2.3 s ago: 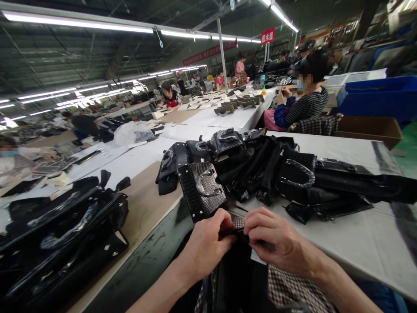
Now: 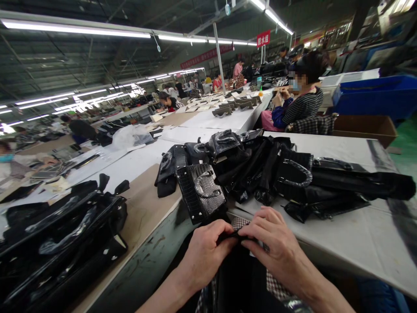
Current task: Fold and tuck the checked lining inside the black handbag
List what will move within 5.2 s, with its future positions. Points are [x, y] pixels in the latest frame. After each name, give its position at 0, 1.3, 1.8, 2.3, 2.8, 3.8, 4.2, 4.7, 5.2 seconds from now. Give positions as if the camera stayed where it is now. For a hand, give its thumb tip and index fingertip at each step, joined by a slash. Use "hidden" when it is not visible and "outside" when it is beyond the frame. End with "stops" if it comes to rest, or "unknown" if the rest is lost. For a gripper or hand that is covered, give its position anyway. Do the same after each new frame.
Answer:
black handbag with checked lining: [238, 278] [237, 280] [238, 281] [237, 279] [240, 283] [242, 276] [245, 276] [236, 280] [236, 303]
left hand: [235, 239]/[237, 240] [234, 241]/[238, 240] [236, 244]/[237, 242] [236, 240]/[241, 241] [237, 247]/[239, 247] [246, 240]/[254, 232] [247, 236]/[254, 233] [245, 247]/[237, 241] [244, 247]/[247, 252]
right hand: [245, 238]/[240, 237] [245, 238]/[250, 243] [244, 238]/[242, 241] [244, 233]/[242, 237] [244, 236]/[246, 244] [254, 247]/[250, 231] [256, 240]/[249, 232] [250, 239]/[252, 248] [250, 250]/[249, 258]

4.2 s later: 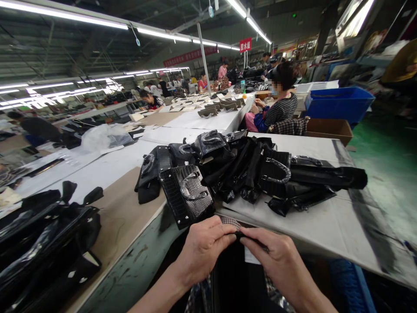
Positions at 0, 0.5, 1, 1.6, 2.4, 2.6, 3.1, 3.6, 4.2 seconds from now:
black handbag with checked lining: [233, 278] [224, 285] [224, 309] [230, 295] outside outside outside outside outside
left hand: [234, 237]/[241, 234] [232, 249]/[224, 243] [231, 249]/[235, 254] [218, 254]/[224, 256] outside/[230, 261] outside/[223, 262] [221, 268]/[229, 244] outside/[216, 271] outside/[222, 273]
right hand: [243, 240]/[236, 233] [237, 239]/[239, 248] [237, 252]/[236, 259] [242, 247]/[231, 239] [259, 246]/[249, 232] [255, 249]/[244, 235] [246, 259]/[240, 246] [235, 246]/[229, 249] [258, 283]/[262, 269]

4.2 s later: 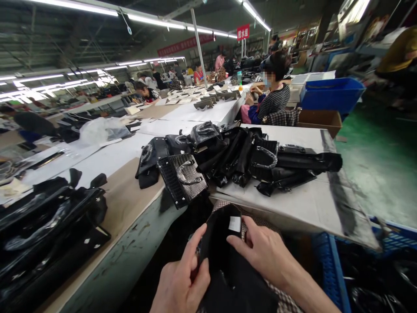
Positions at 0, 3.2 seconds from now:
black crocodile-pattern handbag: [182, 178] [213, 219]
left hand: [206, 259]/[206, 226] [202, 187]/[205, 190]
right hand: [234, 234]/[239, 227] [246, 233]/[244, 219]

